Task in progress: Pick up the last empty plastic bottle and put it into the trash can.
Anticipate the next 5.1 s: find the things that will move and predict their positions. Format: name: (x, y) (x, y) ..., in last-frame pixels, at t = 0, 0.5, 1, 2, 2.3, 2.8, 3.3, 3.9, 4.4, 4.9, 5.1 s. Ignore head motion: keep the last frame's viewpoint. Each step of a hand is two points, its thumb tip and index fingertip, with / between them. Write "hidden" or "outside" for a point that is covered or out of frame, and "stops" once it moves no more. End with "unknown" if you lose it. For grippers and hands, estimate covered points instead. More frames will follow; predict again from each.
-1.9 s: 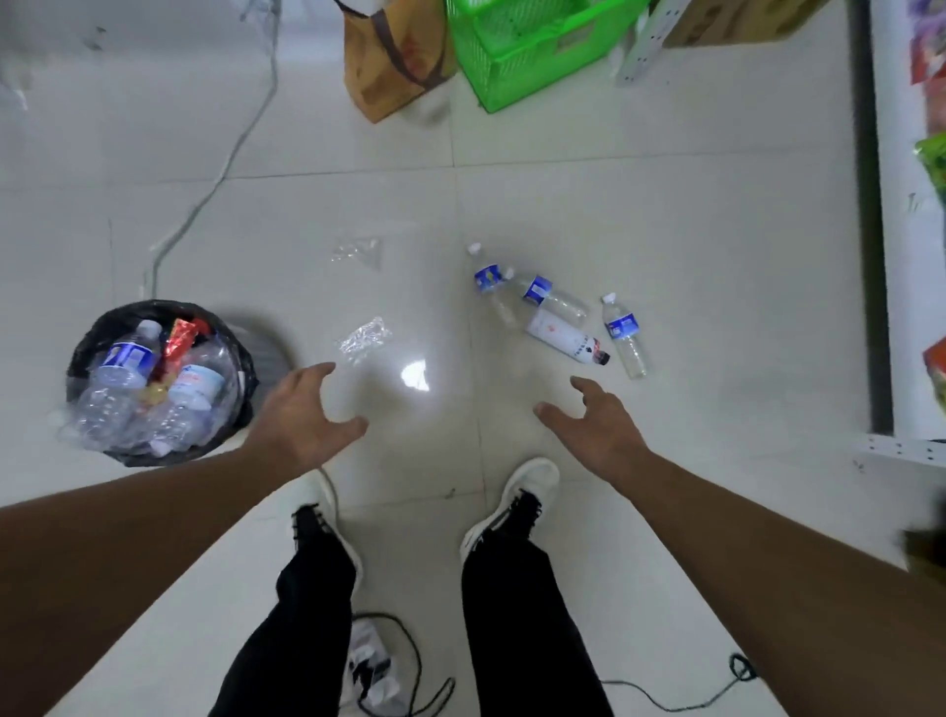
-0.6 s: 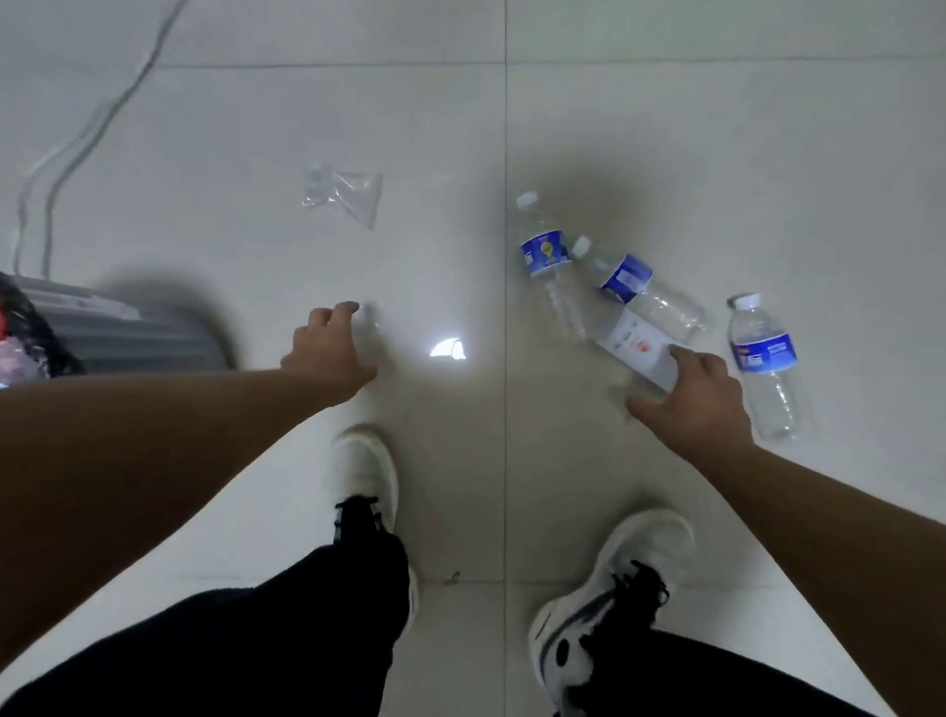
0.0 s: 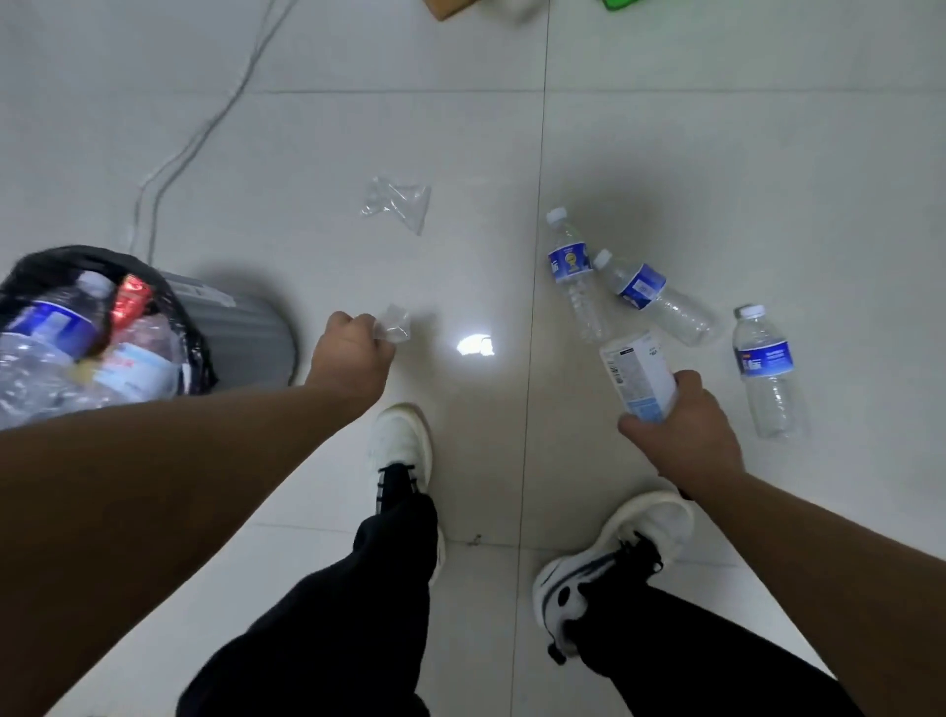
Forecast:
white-label bottle with black cap: (653, 402) (784, 430) (783, 398) (669, 345) (691, 358) (715, 324) (680, 334) (641, 415) (341, 509) (171, 503) (193, 499)
clear bottle with blue and yellow label: (575, 276) (575, 276) (575, 276) (559, 283) (528, 269) (465, 231) (410, 268) (330, 393) (74, 488) outside outside
crumpled clear plastic wrapper: (392, 324) (361, 301) (310, 263) hidden hidden hidden hidden hidden hidden hidden hidden
left hand: (376, 336)/(371, 344) (311, 280)/(284, 289) (311, 282)/(271, 264) (595, 287)/(541, 284) (563, 274)/(516, 264) (496, 241)/(448, 199) (443, 280)/(398, 251) (332, 438)/(313, 417) outside outside outside
right hand: (617, 419)/(663, 391) (757, 441)/(821, 410) (747, 394)/(808, 361) (651, 334)/(689, 325) (671, 345)/(712, 336) (681, 298)/(754, 282) (641, 308)/(712, 295) (574, 415)/(652, 379) (195, 535)/(291, 491) (1, 543)/(111, 506) (43, 512)/(136, 484)

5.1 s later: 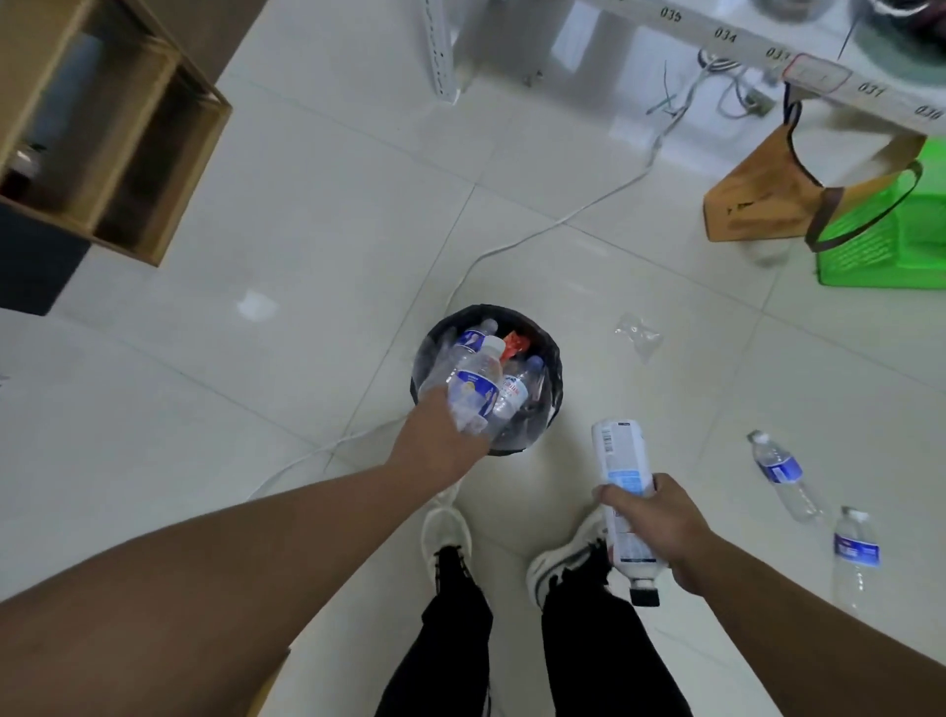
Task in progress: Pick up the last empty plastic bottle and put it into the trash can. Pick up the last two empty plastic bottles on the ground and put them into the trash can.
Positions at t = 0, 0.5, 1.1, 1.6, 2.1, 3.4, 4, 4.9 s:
white-label bottle with black cap: (628, 509) (709, 509) (625, 459) (518, 410) (533, 409) (533, 409) (533, 409) hidden
clear bottle with blue and yellow label: (469, 409) (502, 371) (492, 374) (492, 374) (492, 374) (492, 374) hidden hidden
clear bottle with blue label: (786, 476) (786, 476) (786, 476) (786, 476) (786, 476) (786, 476) (786, 476) (807, 497)
small clear plastic bag: (639, 336) (639, 336) (639, 336) (639, 336) (639, 336) (639, 336) (639, 336) (672, 348)
left hand: (503, 426)/(471, 387) (540, 389)/(505, 339) (478, 360)/(451, 339) (414, 374)/(396, 354) (456, 350)/(443, 327) (726, 512)/(711, 463) (715, 391)/(697, 356) (674, 358)/(686, 349)
right hand: (594, 490)/(620, 491) (680, 501)/(703, 488) (596, 442)/(616, 447) (520, 390)/(543, 404) (553, 408)/(577, 416) outside/(862, 712) (818, 562)/(832, 561) (786, 491)/(814, 492)

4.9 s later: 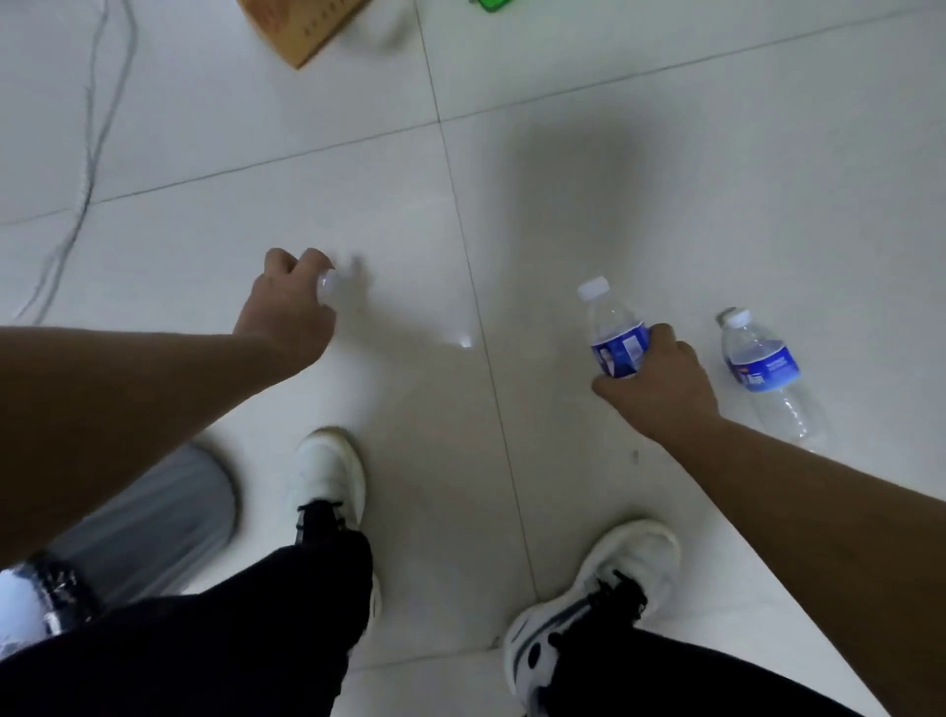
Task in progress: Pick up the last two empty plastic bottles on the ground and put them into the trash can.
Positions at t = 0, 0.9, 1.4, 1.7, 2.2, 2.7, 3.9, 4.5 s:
clear bottle with blue label: (631, 370) outside outside outside outside outside outside outside
clear bottle with blue label: (772, 380) (772, 380) (772, 380) (772, 380) (778, 375) (877, 373) outside outside
small clear plastic bag: (331, 284) (667, 371) (924, 413) (918, 402) hidden hidden hidden hidden
left hand: (320, 307)/(331, 278) (720, 455)/(753, 355) outside outside/(920, 399) (843, 370)/(738, 377) outside/(898, 339) unknown
right hand: (595, 385)/(641, 352) outside outside outside outside outside outside outside

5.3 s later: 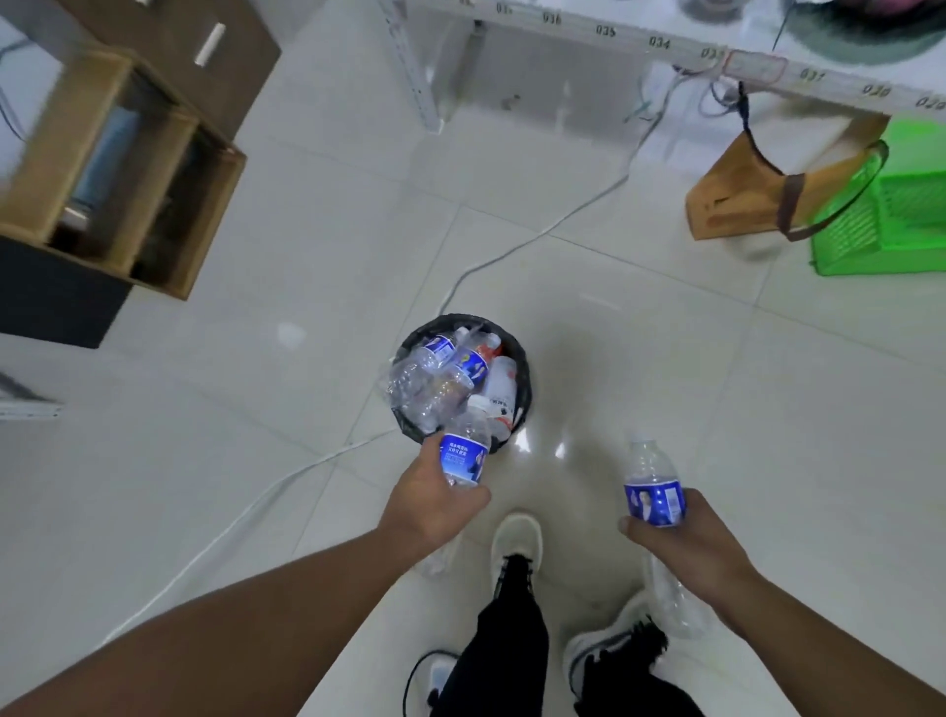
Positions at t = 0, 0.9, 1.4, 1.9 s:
clear bottle with blue label: (661, 525) (666, 495) (554, 426) (471, 375)
clear bottle with blue label: (457, 479) (479, 377) (471, 373) (434, 389)
left hand: (482, 495)/(465, 454) (487, 391)/(460, 356) (469, 386)/(450, 343) (383, 343)/(382, 321)
right hand: (620, 526)/(647, 523) (629, 496)/(654, 492) (522, 421)/(551, 427) (444, 364)/(484, 377)

